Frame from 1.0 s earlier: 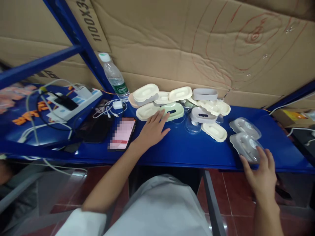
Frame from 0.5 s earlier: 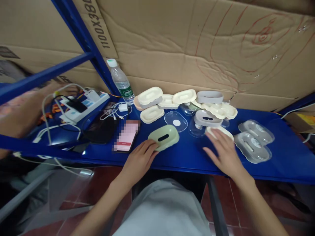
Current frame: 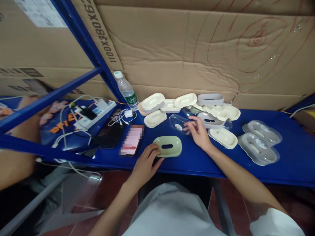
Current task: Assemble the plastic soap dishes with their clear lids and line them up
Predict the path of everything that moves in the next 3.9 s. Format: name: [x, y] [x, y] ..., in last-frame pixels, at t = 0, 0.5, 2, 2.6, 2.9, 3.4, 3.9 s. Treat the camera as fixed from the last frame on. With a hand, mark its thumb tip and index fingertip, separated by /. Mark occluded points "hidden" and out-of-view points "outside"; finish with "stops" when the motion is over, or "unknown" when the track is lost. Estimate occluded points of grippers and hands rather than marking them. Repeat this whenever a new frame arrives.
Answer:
green slotted soap dish: [167, 146] [167, 144] [162, 144] [163, 143] [161, 143] stops
cream soap dish base: [156, 119] [156, 119] [165, 155] hidden hidden hidden hidden
clear plastic lid: [179, 124] [179, 127] [179, 127] [179, 128] [165, 136] [161, 141] [159, 142]
left hand: [162, 158]/[162, 155] [157, 140]/[162, 133] [157, 158]/[159, 147] [162, 156]/[160, 152] [163, 156]/[156, 141] stops
right hand: [188, 125]/[187, 119] [175, 146]/[171, 133] [171, 158]/[165, 148] [185, 137]/[183, 125] [177, 144]/[173, 134] [173, 156]/[163, 145] [174, 156]/[164, 144]

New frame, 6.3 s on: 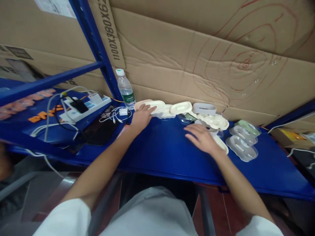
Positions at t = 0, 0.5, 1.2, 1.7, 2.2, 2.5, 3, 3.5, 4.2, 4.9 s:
cream soap dish base: [155, 106] [171, 136] [168, 165] [168, 147] [166, 146] [166, 146] hidden hidden hidden hidden
grey slotted soap dish: [156, 114] [171, 125] [165, 135] [167, 138] [165, 138] [166, 139] [165, 140] [167, 144] [166, 142] hidden
clear plastic lid: [198, 137] [198, 137] [198, 137] [198, 137] [198, 137] [198, 137] [185, 131] [169, 137] [167, 140] hidden
left hand: [154, 117]/[157, 109] [164, 143]/[168, 132] [159, 148]/[161, 141] [158, 148]/[162, 142] [158, 147]/[161, 141] [159, 149]/[162, 143] [159, 149]/[161, 144] [160, 152]/[156, 131] [160, 151]/[159, 135] [160, 151]/[163, 141]
right hand: [189, 136]/[186, 129] [180, 142]/[173, 135] [172, 185]/[171, 173] [175, 154]/[172, 142] [177, 147]/[171, 141] [175, 149]/[171, 143] [185, 141]/[182, 134] [178, 146]/[172, 137] [173, 154]/[167, 143] unknown

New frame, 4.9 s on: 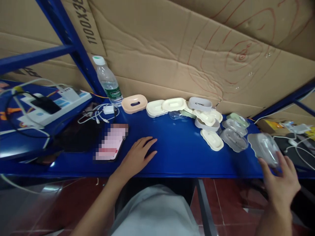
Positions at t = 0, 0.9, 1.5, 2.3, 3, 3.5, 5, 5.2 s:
cream soap dish base: [212, 139] [182, 135] [163, 141] [145, 136] [149, 133] [146, 134] [150, 126] [150, 125]
cream soap dish base: [174, 104] [174, 104] [174, 104] [169, 128] [174, 130] [171, 130] [175, 150] hidden
pink slotted soap dish: [134, 104] [134, 104] [134, 104] [134, 104] [134, 104] [135, 102] [174, 141] [174, 140]
left hand: [155, 151]/[157, 141] [155, 153]/[158, 139] [155, 152]/[156, 146] [139, 141]/[139, 139] [145, 144]/[149, 137] [136, 108]/[136, 106] [158, 137]/[158, 127] [169, 150]/[172, 143]

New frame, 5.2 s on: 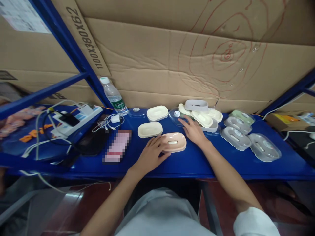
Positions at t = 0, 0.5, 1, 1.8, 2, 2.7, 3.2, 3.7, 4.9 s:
pink slotted soap dish: [173, 142] [162, 144] [161, 144] [160, 145] [161, 144] [174, 129] [174, 129] [179, 124] [179, 124]
clear plastic lid: [178, 117] [172, 121] [166, 136] [162, 141] [162, 140] [175, 126] [175, 126] [179, 121] [179, 121]
cream soap dish base: [157, 113] [157, 113] [157, 113] [157, 113] [157, 113] [158, 112] [160, 109] [162, 147] [166, 145]
grey slotted soap dish: hidden hidden hidden hidden hidden hidden [159, 115] [159, 115] [163, 135]
left hand: [167, 151]/[169, 144] [157, 153]/[157, 143] [158, 153]/[150, 133] [155, 151]/[154, 141] [155, 151]/[154, 142] [151, 122]/[152, 114] [154, 116]/[153, 113] [153, 155]/[156, 148] [155, 144]/[158, 142]
right hand: [185, 127]/[178, 120] [178, 129]/[176, 119] [170, 140]/[169, 135] [167, 147]/[156, 141] [165, 153]/[156, 142] [180, 135]/[173, 125] [177, 134]/[172, 125] [177, 136]/[168, 132] [172, 139]/[168, 133]

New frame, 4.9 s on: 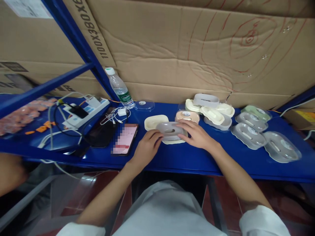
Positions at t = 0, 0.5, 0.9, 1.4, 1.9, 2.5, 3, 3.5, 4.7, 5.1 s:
cream soap dish base: [156, 123] [156, 123] [156, 123] [156, 123] [156, 123] [156, 123] [156, 123] hidden [152, 131] [152, 131]
grey slotted soap dish: [171, 130] [175, 135] [173, 136] [171, 137] [175, 137] [174, 138] [175, 143] [167, 124] [149, 107] [149, 107]
clear plastic lid: [144, 106] [144, 106] [144, 106] [147, 106] [171, 115] [174, 134] [175, 140] [167, 121] [149, 104] [149, 104]
cream soap dish base: [213, 115] [213, 115] [213, 115] [213, 115] [213, 115] [213, 115] [213, 115] [213, 115] [181, 142] [177, 144]
left hand: [162, 138]/[165, 136] [171, 146]/[174, 143] [153, 131]/[157, 125] [151, 111]/[152, 104] [169, 124]/[168, 112] [173, 146]/[171, 129] [173, 152]/[173, 135] [163, 132]/[161, 117] [153, 141]/[155, 136] [169, 154]/[171, 152]
right hand: [179, 135]/[175, 127] [183, 144]/[177, 139] [181, 134]/[176, 132] [181, 134]/[178, 134] [182, 132]/[179, 118] [179, 148]/[175, 127] [182, 154]/[179, 134] [186, 152]/[188, 132] [192, 157]/[186, 147] [207, 105]/[206, 101]

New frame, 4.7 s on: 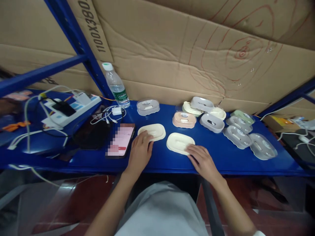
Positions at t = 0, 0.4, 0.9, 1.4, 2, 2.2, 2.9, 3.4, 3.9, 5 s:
cream soap dish base: [152, 132] [151, 132] [151, 132] [151, 132] [151, 132] [151, 132] [151, 132] [151, 132] [165, 148] [160, 140]
cream soap dish base: [181, 144] [176, 145] [172, 151] [175, 153] hidden hidden hidden hidden hidden hidden
grey slotted soap dish: [202, 104] [203, 104] [176, 141] [174, 143] [174, 144] [173, 144] [172, 147] [181, 142] [160, 124] [160, 124]
clear plastic lid: hidden hidden [181, 108] [181, 108] [187, 107] [186, 108] [172, 143] [181, 139] [159, 121] [159, 121]
cream soap dish base: [191, 109] [191, 109] [191, 109] [191, 109] [183, 109] [182, 109] [181, 109] [181, 109] [183, 108] [195, 140]
left hand: [153, 142]/[154, 137] [169, 155]/[171, 153] [167, 154]/[171, 141] [169, 154]/[171, 148] [169, 154]/[171, 149] [169, 154]/[171, 149] [169, 157]/[163, 137] [158, 149]/[161, 138] [163, 163]/[172, 159] [161, 151]/[167, 146]
right hand: [192, 157]/[186, 148] [204, 108]/[203, 105] [177, 157]/[172, 148] [193, 121]/[189, 114] [195, 114]/[195, 108] [190, 112]/[193, 105] [181, 160]/[173, 146] [185, 154]/[181, 140] [177, 118]/[175, 110] [214, 127]/[212, 123]

